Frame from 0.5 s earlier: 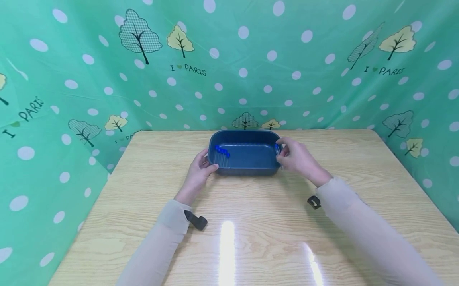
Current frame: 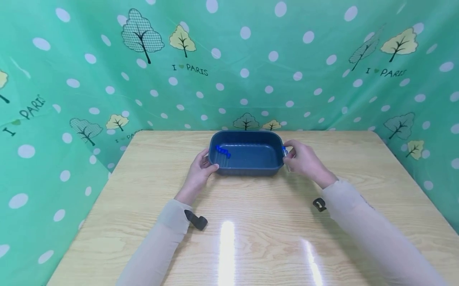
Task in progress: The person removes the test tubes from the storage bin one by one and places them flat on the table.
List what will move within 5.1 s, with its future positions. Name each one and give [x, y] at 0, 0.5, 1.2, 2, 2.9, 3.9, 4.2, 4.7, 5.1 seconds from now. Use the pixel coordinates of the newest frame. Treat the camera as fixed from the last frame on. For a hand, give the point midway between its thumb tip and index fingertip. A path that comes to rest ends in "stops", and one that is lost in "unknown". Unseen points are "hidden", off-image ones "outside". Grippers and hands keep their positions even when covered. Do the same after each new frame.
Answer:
clear test tube with blue cap: [287, 159] [294, 158] [299, 158] stops
right hand: [284, 152] [291, 151] [297, 151] stops

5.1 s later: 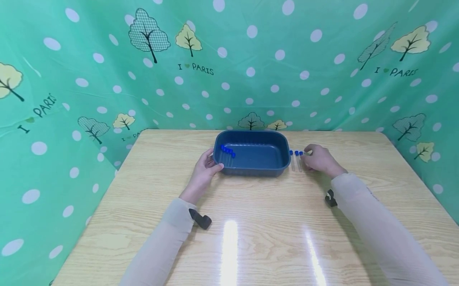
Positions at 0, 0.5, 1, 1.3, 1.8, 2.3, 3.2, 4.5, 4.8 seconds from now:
right hand: [303, 153] [303, 152] [304, 149] [302, 149] [294, 150] [286, 151] [265, 148] [247, 146] [241, 148]

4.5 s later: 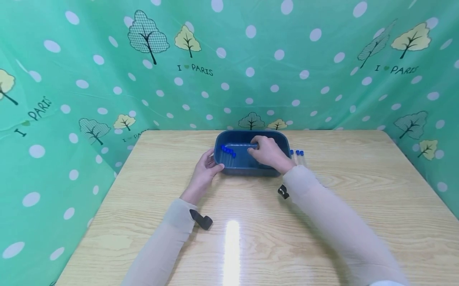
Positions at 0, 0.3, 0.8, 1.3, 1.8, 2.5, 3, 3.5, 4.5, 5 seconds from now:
right hand: [247, 146] [241, 148] [235, 151] [232, 153] [232, 155] [231, 156] [233, 156] [234, 154] stops

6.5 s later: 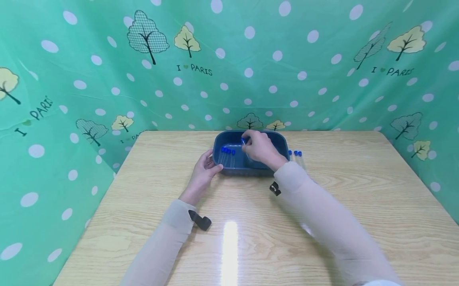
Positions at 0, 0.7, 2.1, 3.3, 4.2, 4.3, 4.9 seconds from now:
clear test tube with blue cap: [247, 152] [257, 154] [283, 157] [304, 160] [315, 160] [316, 160] [325, 161]
right hand: [240, 142] [251, 145] [279, 150] [300, 153] [311, 153] [312, 153] [320, 153]

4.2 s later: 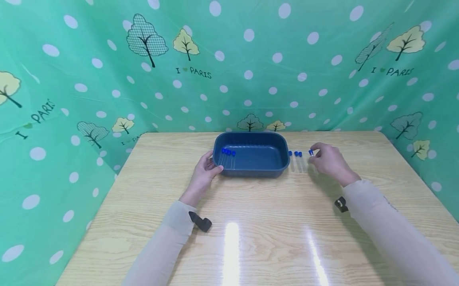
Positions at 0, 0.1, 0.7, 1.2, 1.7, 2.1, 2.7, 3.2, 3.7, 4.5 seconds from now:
clear test tube with blue cap: [315, 161] [316, 161] [324, 162] [325, 162] [319, 162] [314, 162] [311, 162] stops
right hand: [310, 154] [311, 154] [320, 154] [322, 155] [315, 154] [311, 155] [307, 155] [306, 155] [307, 155] [305, 148]

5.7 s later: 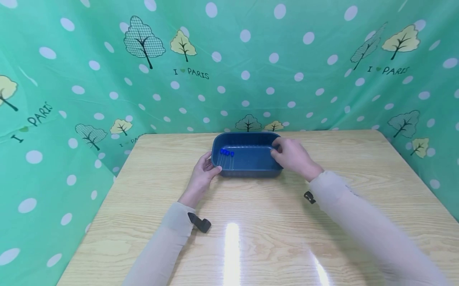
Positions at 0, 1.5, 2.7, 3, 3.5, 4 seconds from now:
right hand: [270, 149] [243, 152] [231, 155] stops

